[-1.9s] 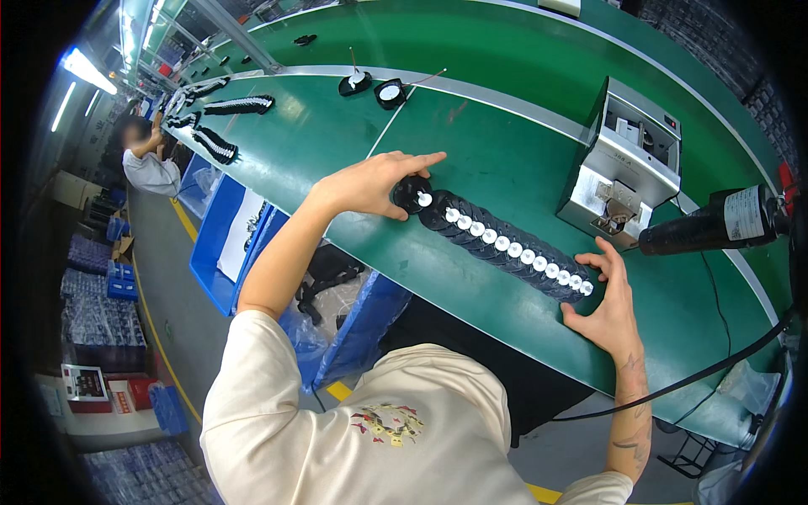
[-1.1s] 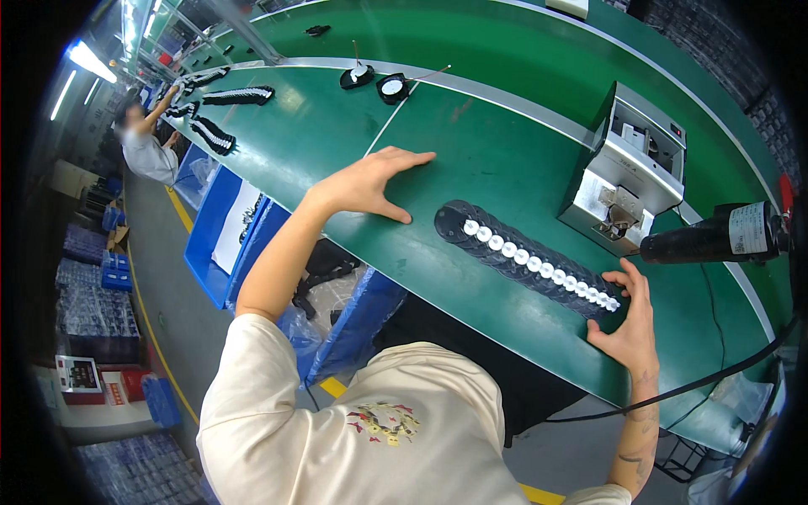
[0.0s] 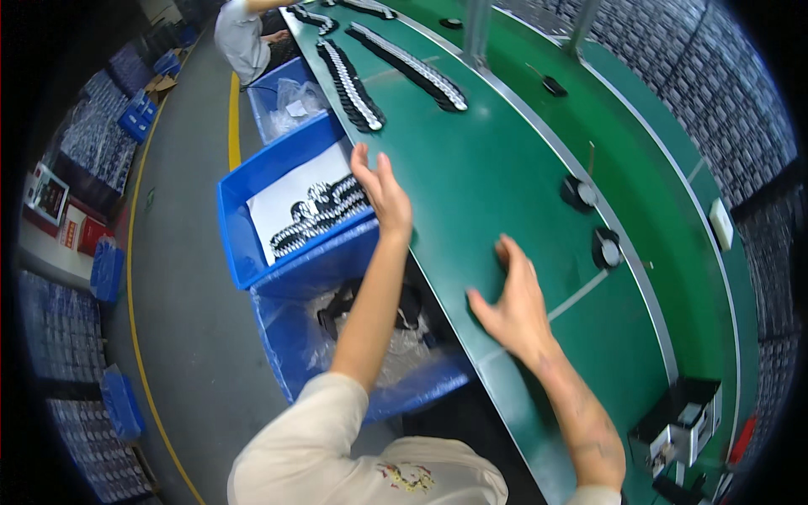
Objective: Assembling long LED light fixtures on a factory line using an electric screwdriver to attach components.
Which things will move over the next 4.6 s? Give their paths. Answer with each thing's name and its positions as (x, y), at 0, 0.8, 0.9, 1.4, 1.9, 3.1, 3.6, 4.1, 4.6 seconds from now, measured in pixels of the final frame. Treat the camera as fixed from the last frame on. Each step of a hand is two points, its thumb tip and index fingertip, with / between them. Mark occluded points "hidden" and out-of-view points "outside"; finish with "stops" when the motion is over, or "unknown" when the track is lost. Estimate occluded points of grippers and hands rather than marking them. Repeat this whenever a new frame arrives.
row of overlapping black discs with white centres: hidden hidden hidden outside outside (603, 492) (603, 491) (603, 488) (614, 494)
row of overlapping black discs with white centres: (347, 83) (352, 84) (353, 92) (368, 107) (385, 114) (391, 126) stops
short row of black discs with white centres: (366, 114) (384, 122) (393, 134) (448, 185) (537, 287) (606, 476) (609, 479) (606, 468) hidden
left hand: (378, 156)/(359, 145) (394, 163)/(364, 148) (376, 155)/(345, 128) (391, 165)/(455, 144) (409, 174)/(480, 145) (574, 468)/(625, 452) (563, 465)/(626, 449) (575, 455)/(629, 437) (645, 298)/(659, 282)
right hand: (478, 291)/(508, 239) (387, 145)/(416, 110) (398, 161)/(426, 121) (460, 222)/(490, 176) (533, 322)/(567, 276) outside/(639, 499) outside/(635, 500) outside outside

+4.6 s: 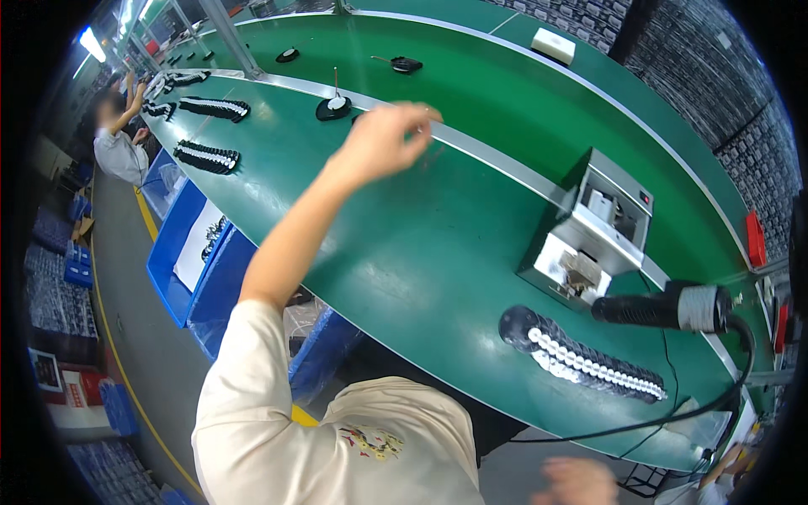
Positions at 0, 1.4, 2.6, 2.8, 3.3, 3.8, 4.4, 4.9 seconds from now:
black electric screwdriver: (663, 309) (663, 309) (674, 304) (673, 325) (656, 297) (638, 245) (602, 296) (611, 293)
round black light housing with wire: (404, 64) (402, 234) (531, 315) (532, 315) (527, 316) (522, 312) stops
left hand: (428, 138)/(435, 117) (419, 248)/(404, 217) (498, 341)/(522, 343) (498, 342)/(520, 346) (495, 351)/(513, 346) (501, 352)/(515, 351) stops
right hand: (539, 491)/(543, 481) (635, 392)/(666, 382) (637, 309)/(688, 279) (660, 319)/(695, 288) (698, 323)/(715, 258) (660, 243)/(669, 208) (608, 314)/(648, 286) (620, 324)/(663, 295)

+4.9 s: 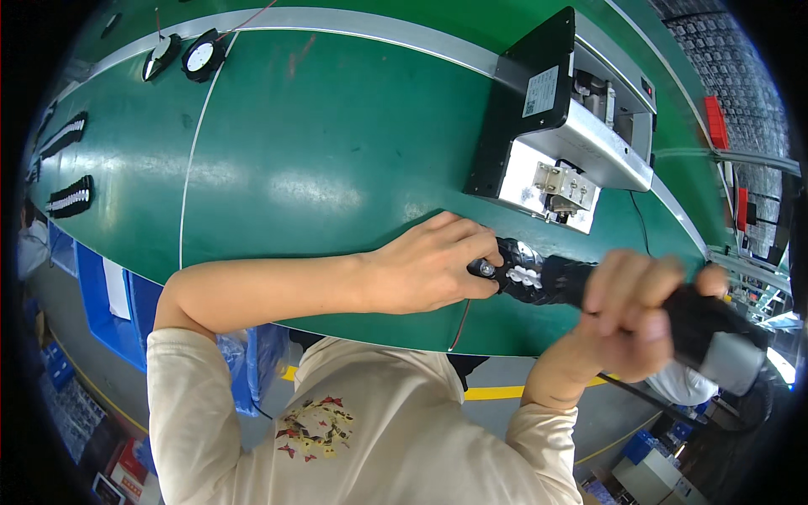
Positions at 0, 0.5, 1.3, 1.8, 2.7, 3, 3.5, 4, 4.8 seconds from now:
black electric screwdriver: (656, 313) (692, 242) (604, 367) (679, 348) (674, 303) (682, 294) (685, 301) (681, 311) (700, 244)
round black light housing with wire: (484, 266) (485, 267) (490, 270) (481, 272) outside stops
round black light housing with wire: (151, 2) (151, 2) (151, 2) (151, 2) outside (280, 82) (381, 229) (484, 273) (496, 274)
left hand: (468, 293)/(486, 288) (470, 294)/(486, 291) (466, 301)/(492, 293) (453, 292)/(490, 284) outside (325, 37)/(311, 38) (381, 260)/(366, 225) (465, 289)/(485, 285) (471, 298)/(487, 293)
right hand: (647, 321)/(704, 282) (688, 223)/(721, 177) (572, 363)/(626, 351) (693, 388)/(754, 332) (668, 292)/(711, 266) (666, 292)/(709, 258) (680, 309)/(714, 247) (675, 320)/(719, 256) (693, 222)/(727, 169)

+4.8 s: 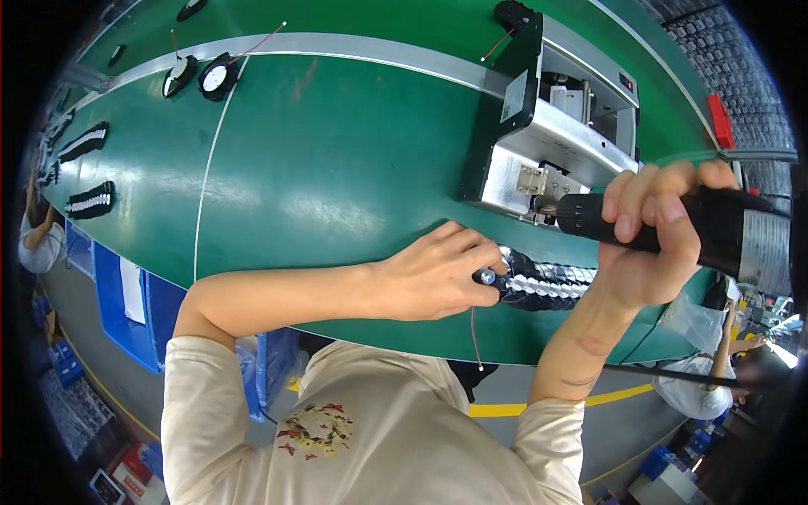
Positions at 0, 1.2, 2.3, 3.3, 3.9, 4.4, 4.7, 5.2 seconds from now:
black electric screwdriver: (688, 227) (649, 302) (599, 358) (675, 339) (668, 345) (675, 348) stops
round black light housing with wire: (486, 276) (480, 274) (489, 277) (494, 4) stops
round black light housing with wire: (192, 8) (192, 8) (192, 8) (192, 8) (306, 4) (373, 210) (473, 279) (498, 280)
left hand: (467, 304)/(481, 298) (474, 305)/(485, 300) (475, 309)/(489, 302) (316, 8)/outside outside (359, 239)/(371, 206) (456, 298)/(475, 288) (476, 297)/(497, 294)
right hand: (668, 200)/(699, 139) (634, 306)/(700, 247) (556, 355)/(619, 329) (652, 346)/(720, 292) (641, 343)/(701, 296) (638, 344)/(695, 284) (640, 348)/(705, 274) (643, 350)/(709, 282)

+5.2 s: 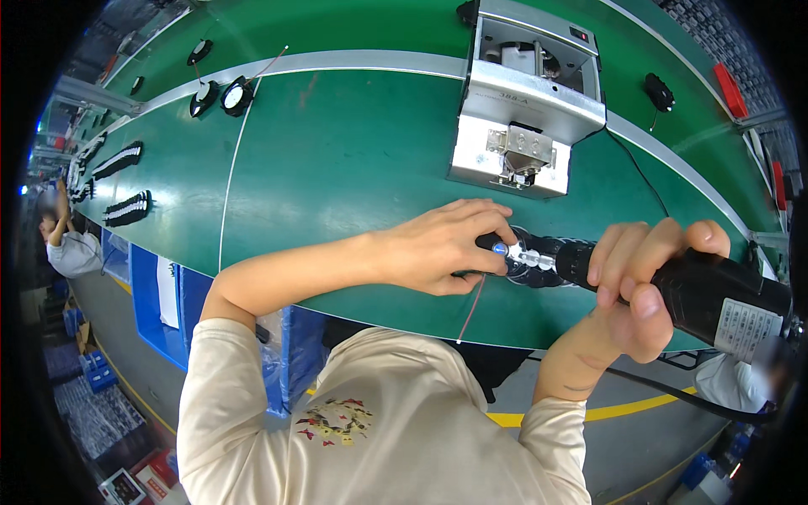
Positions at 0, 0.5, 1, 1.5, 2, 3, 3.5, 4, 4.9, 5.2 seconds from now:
black electric screwdriver: (682, 288) (683, 216) (630, 122) (589, 232) (590, 229) (588, 288) (563, 300) (685, 289) (673, 274) (679, 276)
round black light housing with wire: (490, 250) (468, 249) (470, 253) (478, 255) (472, 253) (482, 255) (481, 252) (396, 151) outside outside
round black light housing with wire: (199, 52) (199, 52) (199, 52) (199, 52) (199, 52) (199, 52) (199, 52) (199, 52) (329, 158) (345, 187)
left hand: (480, 278)/(500, 272) (460, 280)/(465, 273) (465, 282)/(475, 277) (469, 286)/(475, 281) (461, 282)/(473, 279) (468, 288)/(480, 279) (460, 286)/(475, 278) (392, 175)/(414, 146) (353, 133)/(364, 133) (371, 168)/(365, 144)
right hand: (639, 295)/(700, 196) (669, 203)/(719, 118) (598, 111)/(609, 43) (559, 239)/(601, 174) (552, 243)/(602, 161) (554, 277)/(629, 225) (502, 286)/(559, 241) (672, 309)/(745, 222) (633, 264)/(696, 194) (639, 258)/(697, 185)

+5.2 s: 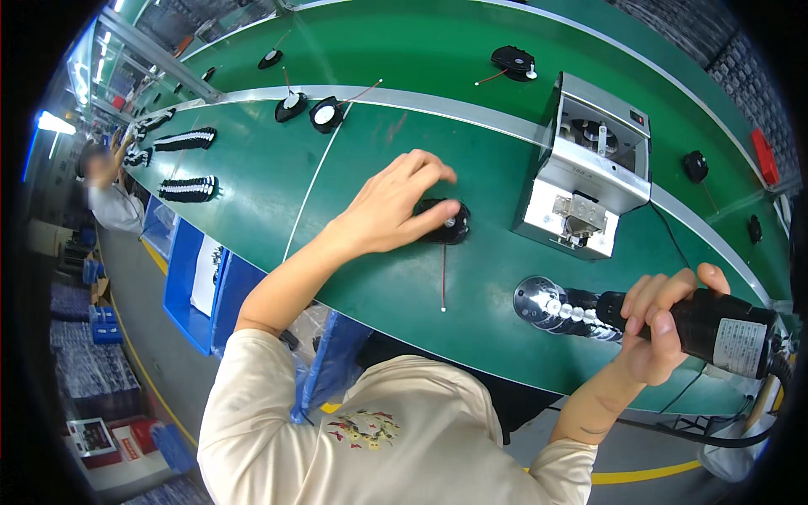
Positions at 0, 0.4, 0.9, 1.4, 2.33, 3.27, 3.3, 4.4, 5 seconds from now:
black electric screwdriver: (692, 324) (693, 322) (690, 330) (699, 243) (630, 291) (669, 207) (668, 207) (640, 330) (699, 325)
round black light housing with wire: (443, 221) (498, 283) (529, 299) (519, 295) (536, 306) (540, 306) (541, 305) (541, 300) (483, 73)
left hand: (448, 208)/(445, 185) (485, 305)/(506, 300) (511, 320)/(537, 318) (505, 325)/(522, 319) (516, 327)/(530, 321) (516, 321)/(524, 317) (517, 321)/(524, 317) (506, 322)/(527, 316) (386, 48)/(390, 22)
right hand: (662, 308)/(713, 252) (657, 317)/(709, 240) (651, 335)/(703, 255) (679, 225)/(709, 159) (604, 282)/(647, 246) (661, 195)/(678, 141) (659, 192)/(675, 139) (615, 339)/(689, 258) (667, 315)/(728, 261)

